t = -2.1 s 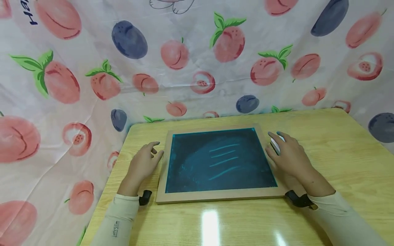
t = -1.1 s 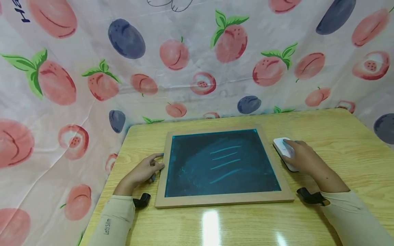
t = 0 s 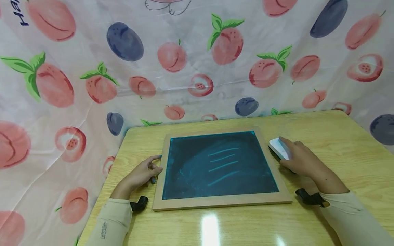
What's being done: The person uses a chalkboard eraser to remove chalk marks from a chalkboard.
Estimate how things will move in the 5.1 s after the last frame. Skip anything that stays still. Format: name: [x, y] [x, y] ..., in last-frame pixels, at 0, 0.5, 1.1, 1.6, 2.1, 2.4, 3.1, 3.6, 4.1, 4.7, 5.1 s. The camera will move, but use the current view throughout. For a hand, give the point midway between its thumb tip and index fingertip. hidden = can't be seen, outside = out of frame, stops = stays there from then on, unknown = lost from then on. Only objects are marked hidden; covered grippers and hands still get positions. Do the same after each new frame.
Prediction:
white chalkboard eraser: [283, 152] [277, 151] [265, 158] [260, 165] [259, 166] [258, 165] [251, 167] [238, 177] [243, 175] [257, 165] [257, 165]
right hand: [281, 148] [274, 150] [262, 159] [257, 167] [256, 169] [255, 168] [248, 172] [235, 182] [239, 179] [252, 168] [252, 168]

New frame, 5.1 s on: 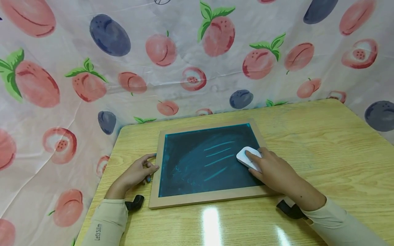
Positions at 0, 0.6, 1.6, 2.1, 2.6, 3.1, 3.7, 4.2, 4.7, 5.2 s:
white chalkboard eraser: [251, 159] [239, 166] [234, 172] [246, 162] [242, 163] [223, 174] [216, 177] [243, 163] [248, 160] [236, 166]
right hand: [248, 161] [237, 169] [232, 175] [242, 163] [238, 165] [220, 177] [214, 181] [240, 166] [246, 162] [233, 169]

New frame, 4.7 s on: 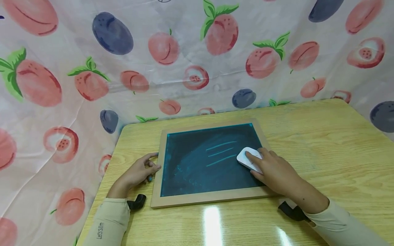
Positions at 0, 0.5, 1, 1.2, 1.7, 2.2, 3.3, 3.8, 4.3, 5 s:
white chalkboard eraser: [251, 160] [239, 166] [215, 175] [217, 175] [245, 160] [254, 153] [230, 168] [233, 166] [251, 152] [250, 152]
right hand: [248, 162] [236, 169] [212, 179] [215, 178] [242, 163] [252, 154] [229, 172] [232, 168] [249, 154] [248, 154]

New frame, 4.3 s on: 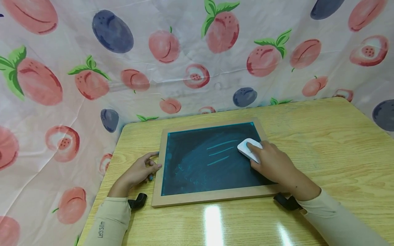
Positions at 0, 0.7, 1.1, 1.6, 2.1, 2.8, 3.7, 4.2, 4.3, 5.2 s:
white chalkboard eraser: [252, 151] [251, 151] [235, 159] [226, 168] [246, 155] [249, 153] [216, 166] [229, 161] [234, 159] [239, 156]
right hand: [250, 153] [249, 153] [233, 162] [224, 173] [243, 157] [246, 155] [214, 170] [227, 164] [231, 162] [236, 159]

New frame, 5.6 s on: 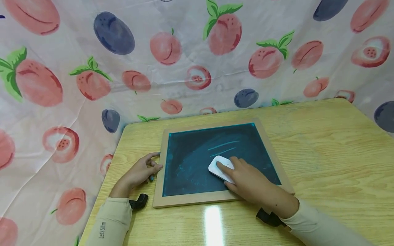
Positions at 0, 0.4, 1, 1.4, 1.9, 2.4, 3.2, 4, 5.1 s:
white chalkboard eraser: [223, 169] [228, 165] [248, 151] [249, 148] [247, 149] [233, 158] [237, 156] [247, 150] [222, 169]
right hand: [222, 173] [226, 169] [245, 153] [247, 151] [246, 151] [233, 162] [236, 159] [246, 152] [222, 174]

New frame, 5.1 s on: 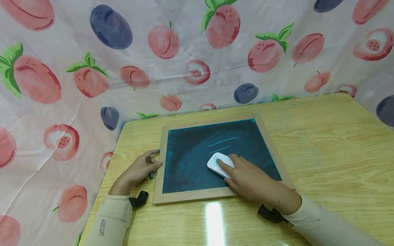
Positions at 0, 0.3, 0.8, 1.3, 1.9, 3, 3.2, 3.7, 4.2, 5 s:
white chalkboard eraser: [222, 165] [221, 167] [233, 153] [245, 145] [229, 150] [234, 150] [243, 146] [251, 139] [251, 135] [225, 155]
right hand: [222, 170] [221, 171] [233, 156] [243, 147] [228, 153] [233, 153] [242, 149] [249, 141] [249, 137] [225, 159]

